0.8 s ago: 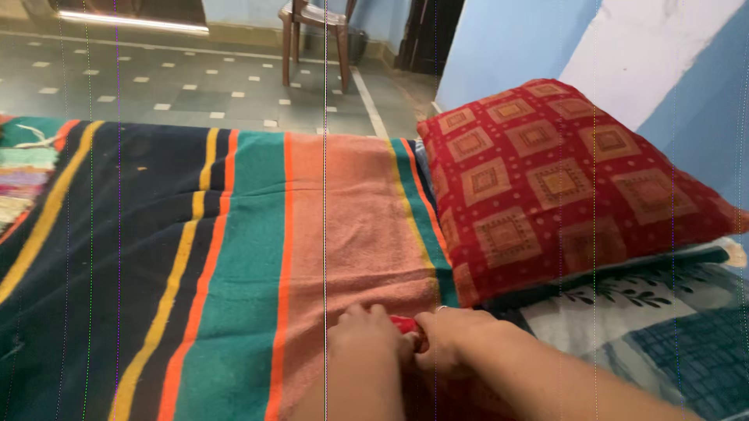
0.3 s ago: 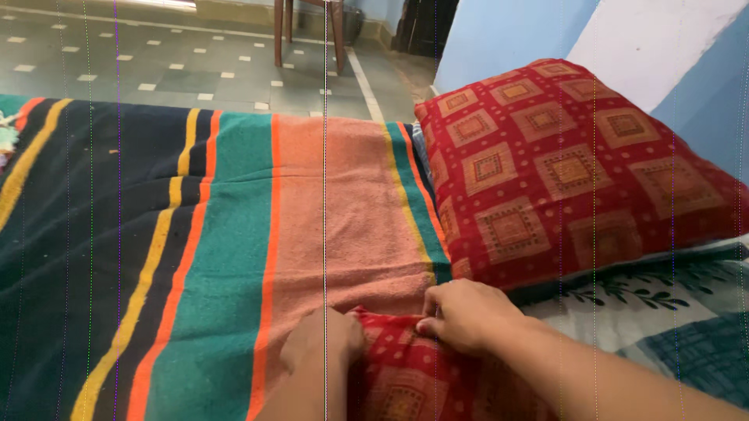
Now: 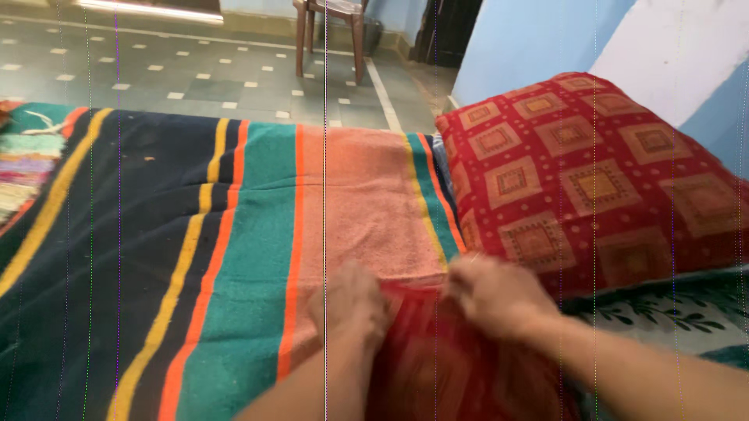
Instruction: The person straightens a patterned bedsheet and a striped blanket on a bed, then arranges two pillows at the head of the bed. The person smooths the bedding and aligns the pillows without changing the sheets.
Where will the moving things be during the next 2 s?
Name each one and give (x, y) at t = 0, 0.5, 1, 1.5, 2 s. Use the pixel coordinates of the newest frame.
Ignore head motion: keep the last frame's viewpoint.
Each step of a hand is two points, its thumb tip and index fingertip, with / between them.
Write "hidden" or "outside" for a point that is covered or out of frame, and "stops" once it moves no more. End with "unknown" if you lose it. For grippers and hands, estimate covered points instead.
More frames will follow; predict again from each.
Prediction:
red pillow with square pattern: (445, 363) (378, 306) (341, 322) (346, 325) (353, 315)
left hand: (370, 280)/(370, 287) (283, 199)/(266, 200) (276, 269)/(246, 284) (286, 268)/(250, 286) (284, 257)/(242, 292)
right hand: (447, 284)/(459, 279) (407, 212)/(419, 196) (370, 263)/(404, 231) (383, 271)/(459, 268) (399, 273)/(440, 302)

